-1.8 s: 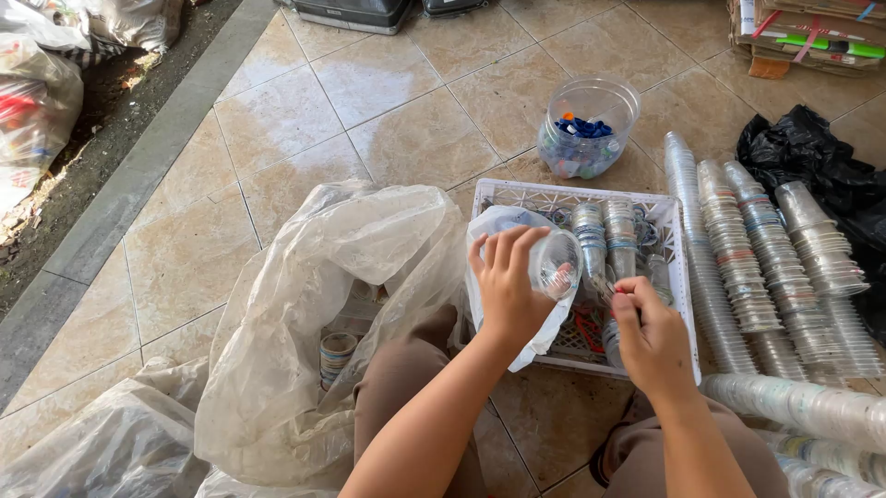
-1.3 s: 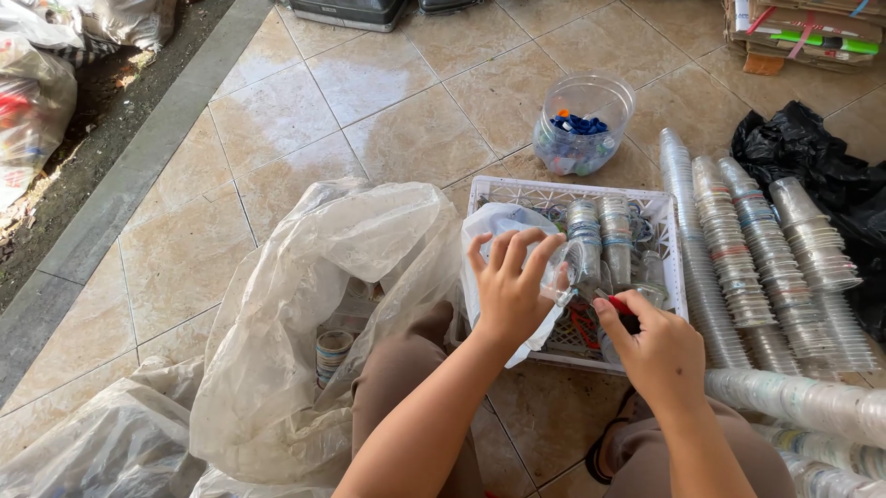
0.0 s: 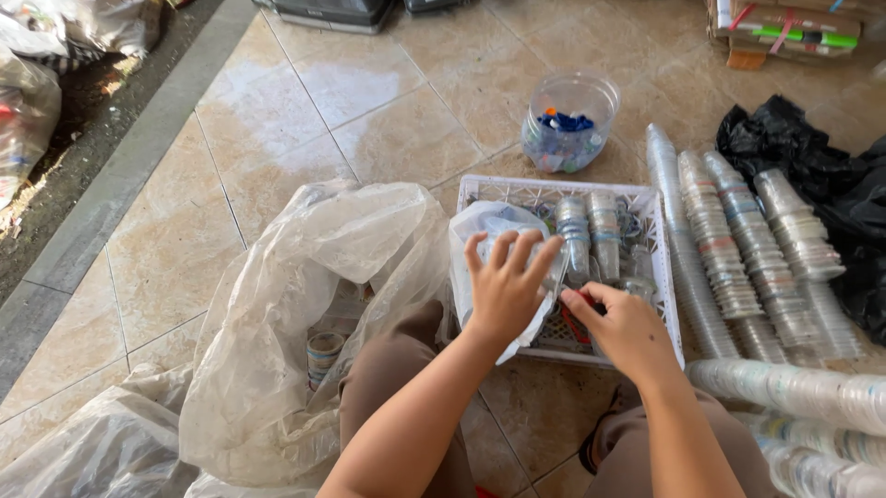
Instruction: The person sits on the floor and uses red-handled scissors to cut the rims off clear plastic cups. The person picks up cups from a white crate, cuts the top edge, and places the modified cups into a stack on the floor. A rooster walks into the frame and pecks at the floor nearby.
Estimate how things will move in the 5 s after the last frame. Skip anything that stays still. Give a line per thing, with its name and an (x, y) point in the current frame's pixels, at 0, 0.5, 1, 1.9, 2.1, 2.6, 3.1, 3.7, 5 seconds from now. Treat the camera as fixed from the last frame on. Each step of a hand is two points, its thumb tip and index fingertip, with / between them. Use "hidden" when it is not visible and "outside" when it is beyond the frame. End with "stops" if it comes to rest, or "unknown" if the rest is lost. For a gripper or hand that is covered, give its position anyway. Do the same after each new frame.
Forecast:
red-handled cutter knife: (587, 300) (580, 304) (596, 310) (599, 322) (621, 312) (603, 301) (600, 303) (596, 306) (623, 319)
clear plastic cup: (545, 270) (547, 269) (557, 270) (549, 313) (547, 320) (536, 293) (534, 288) (539, 285) (536, 265)
left hand: (535, 260)/(556, 237) (539, 259)/(553, 234) (560, 281)/(552, 228) (547, 343)/(536, 297) (539, 351)/(543, 300) (530, 327)/(526, 273) (538, 313)/(547, 252) (544, 304)/(551, 249) (549, 290)/(540, 231)
right hand: (566, 289)/(581, 321) (573, 296)/(579, 325) (565, 321)/(561, 298) (572, 327)/(572, 329) (591, 294)/(596, 296) (573, 298)/(574, 286) (582, 292)/(604, 321) (576, 294)/(600, 315) (619, 280)/(612, 308)

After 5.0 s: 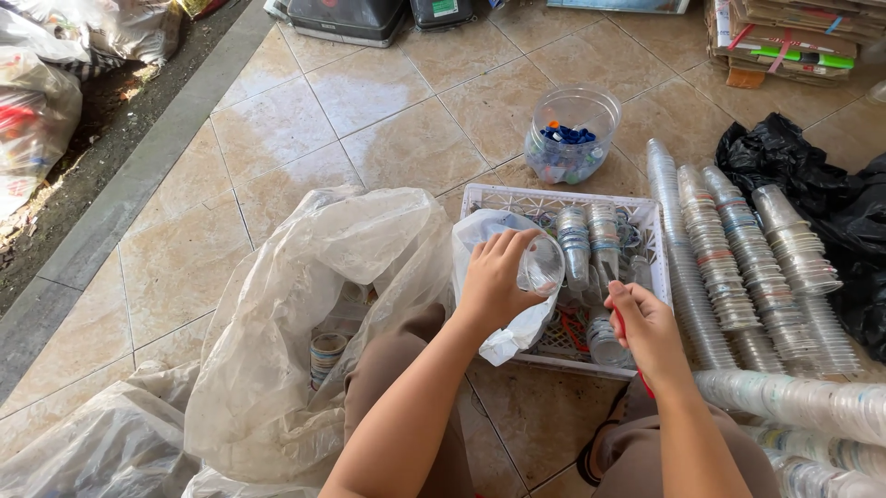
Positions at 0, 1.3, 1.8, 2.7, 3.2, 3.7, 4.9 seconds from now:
red-handled cutter knife: (619, 321) (612, 317) (586, 323) (589, 328) (591, 327) (602, 316) (610, 301)
clear plastic cup: (536, 266) (541, 265) (543, 268) (543, 268) (545, 271) (547, 270) (557, 270)
left hand: (547, 291)/(540, 233) (565, 291)/(536, 238) (555, 291)/(541, 241) (558, 289)/(540, 240) (568, 297)/(542, 251) (575, 296)/(542, 251) (580, 288)/(546, 257)
right hand: (616, 283)/(608, 311) (597, 282)/(588, 292) (560, 295)/(555, 292) (566, 291)/(559, 289) (569, 289)/(565, 293) (570, 286)/(572, 290) (596, 274)/(590, 281)

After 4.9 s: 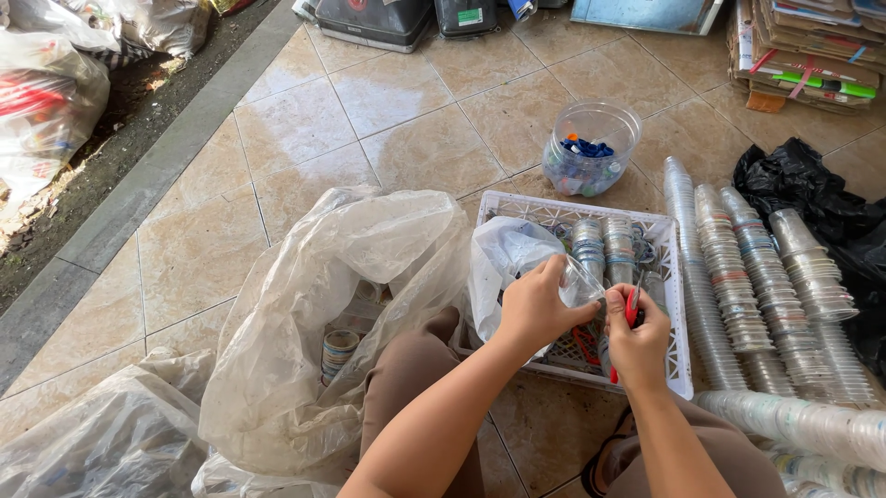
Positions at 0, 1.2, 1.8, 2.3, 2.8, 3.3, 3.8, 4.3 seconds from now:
red-handled cutter knife: (627, 318) (645, 332) (622, 339) (585, 353) (592, 343) (698, 352) outside outside
clear plastic cup: (576, 284) (578, 274) (587, 278) (580, 263) (567, 260) (674, 261) outside outside
left hand: (598, 303)/(564, 271) (595, 299)/(567, 246) (605, 305)/(575, 247) (614, 284)/(571, 226) (597, 253)/(552, 226) (546, 244)/(563, 227) (532, 264)/(545, 256) (522, 272)/(536, 261)
right hand: (614, 290)/(608, 297) (655, 281)/(648, 283) (623, 290)/(618, 300) (592, 294)/(572, 308) (612, 283)/(583, 309) (716, 299)/(708, 279) outside outside

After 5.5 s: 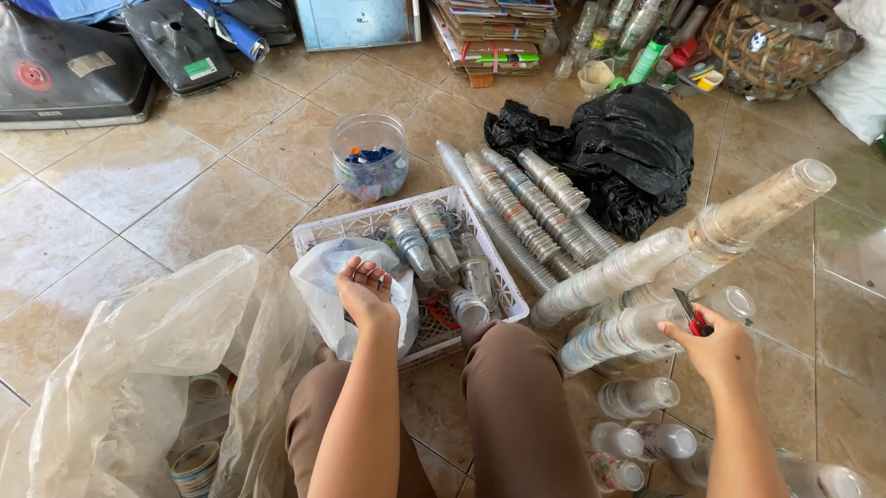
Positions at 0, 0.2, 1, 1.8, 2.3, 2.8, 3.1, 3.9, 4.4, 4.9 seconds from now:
red-handled cutter knife: (695, 320) (696, 321) (589, 229) (493, 303) (479, 306) (475, 298) (475, 303) (476, 279) (483, 265) (505, 295)
clear plastic cup: (469, 310) (469, 310) (469, 310) (469, 310) (466, 311) (463, 309) (464, 314) (456, 296) (432, 259) (452, 284)
left hand: (347, 272)/(355, 258) (347, 272)/(355, 258) (348, 266)/(360, 252) (354, 251)/(367, 244) (353, 248)/(367, 243) (352, 250)/(364, 245) (351, 252)/(365, 247) (352, 251)/(364, 247) (417, 283)/(405, 225) (456, 309)/(450, 253)
right hand: (662, 326)/(690, 314) (661, 327)/(696, 303) (570, 237)/(583, 245) (494, 310)/(491, 303) (478, 310)/(477, 309) (477, 301)/(476, 303) (476, 307)/(480, 310) (470, 285)/(474, 290) (458, 258)/(455, 254) (476, 285)/(477, 278)

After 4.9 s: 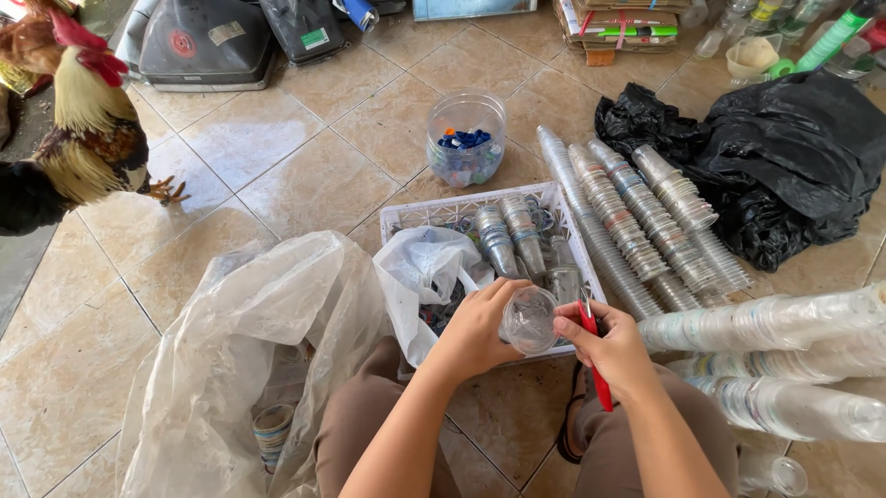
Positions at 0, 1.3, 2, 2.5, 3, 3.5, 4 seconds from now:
red-handled cutter knife: (592, 342) (593, 330) (580, 335) (560, 338) (549, 317) (551, 326) (558, 330)
clear plastic cup: (529, 318) (536, 295) (526, 289) (502, 278) (499, 272) (495, 270) (511, 290)
left hand: (530, 354)/(532, 287) (517, 284)/(526, 273) (505, 280)/(505, 280) (502, 283)/(505, 284) (507, 287)/(513, 290) (490, 284)/(504, 287) (514, 297)/(519, 307)
right hand: (558, 324)/(561, 314) (564, 299)/(571, 296) (550, 303)/(554, 302) (553, 298)/(544, 302) (541, 316)/(544, 315) (536, 325)/(535, 328) (542, 324)/(538, 329)

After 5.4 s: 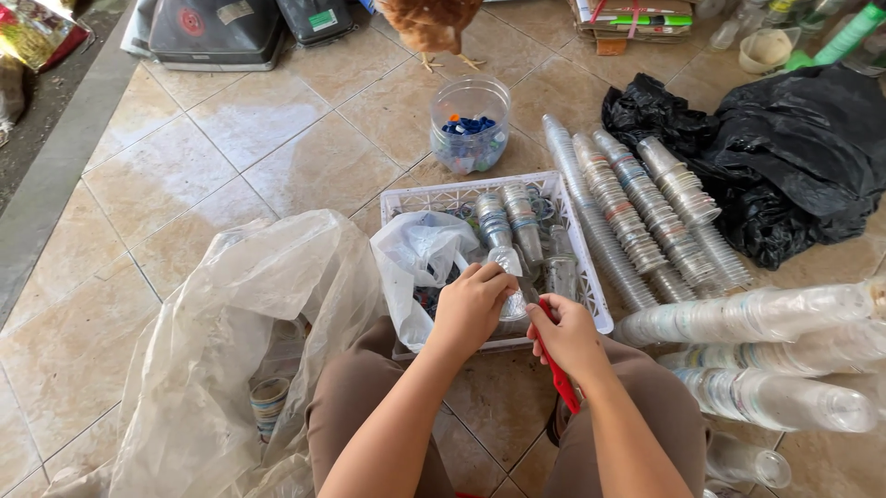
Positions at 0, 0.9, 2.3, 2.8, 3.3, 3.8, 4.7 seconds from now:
red-handled cutter knife: (548, 339) (545, 353) (535, 348) (531, 345) (535, 346) stops
clear plastic cup: (508, 278) (502, 273) (494, 293) (489, 291) (486, 286) (489, 284) (494, 291)
left hand: (513, 286)/(510, 295) (515, 282)/(514, 290) (505, 277)/(495, 269) (504, 273)/(494, 271) (509, 274)/(495, 276) (516, 269)/(500, 268) (494, 265)/(457, 261)
right hand: (532, 309)/(525, 312) (535, 303)/(523, 315) (524, 292)/(517, 304) (519, 292)/(513, 305) (521, 295)/(514, 302) (529, 292)/(523, 301) (531, 292)/(521, 303)

